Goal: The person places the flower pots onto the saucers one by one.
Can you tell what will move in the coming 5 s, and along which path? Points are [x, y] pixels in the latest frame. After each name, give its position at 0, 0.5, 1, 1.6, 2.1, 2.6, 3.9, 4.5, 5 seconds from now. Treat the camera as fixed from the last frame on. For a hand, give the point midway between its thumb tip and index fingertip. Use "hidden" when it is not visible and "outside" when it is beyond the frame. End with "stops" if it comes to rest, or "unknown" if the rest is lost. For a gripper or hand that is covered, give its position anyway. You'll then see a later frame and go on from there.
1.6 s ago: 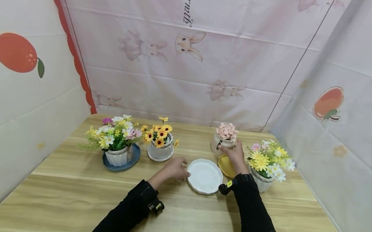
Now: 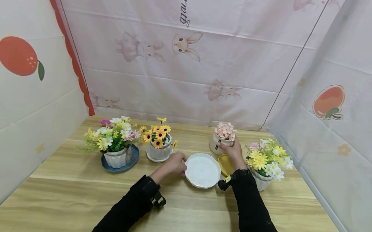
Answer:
white scalloped saucer: [202, 171] [197, 163] [194, 156] [191, 158] stops
cream pot with pink flowers: [223, 140] [223, 140] [224, 139] [224, 139] [223, 139] [225, 137] [208, 141] [197, 145] [195, 148]
left hand: [183, 167] [179, 161] [177, 157] [173, 157] [172, 157] [172, 158] [173, 159] stops
right hand: [223, 138] [222, 138] [223, 138] [222, 137] [221, 137] [223, 133] [205, 139] [197, 142] [195, 145]

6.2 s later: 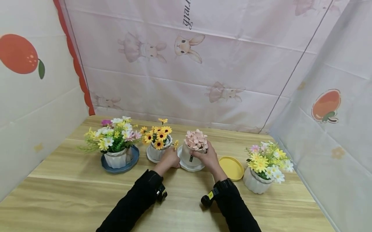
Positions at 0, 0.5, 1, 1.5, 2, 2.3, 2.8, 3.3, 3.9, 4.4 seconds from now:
right hand: [194, 145] [194, 142] [195, 142] [195, 142] [197, 144] [198, 147] [200, 155] [200, 171] [204, 174] [220, 175]

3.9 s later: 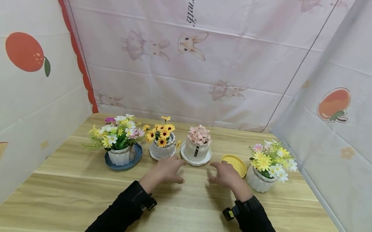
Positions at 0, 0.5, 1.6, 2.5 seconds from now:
left hand: [183, 173] [191, 171] [210, 169] [215, 166]
right hand: [206, 172] [223, 174] [260, 180] [276, 173]

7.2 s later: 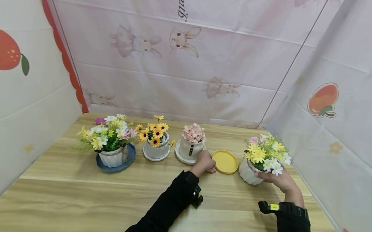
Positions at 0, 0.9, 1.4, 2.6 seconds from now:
ribbed white pot with yellow and white daisies: [261, 160] [256, 154] [242, 149] [233, 147]
right hand: [256, 163] [251, 157] [238, 155] [227, 150]

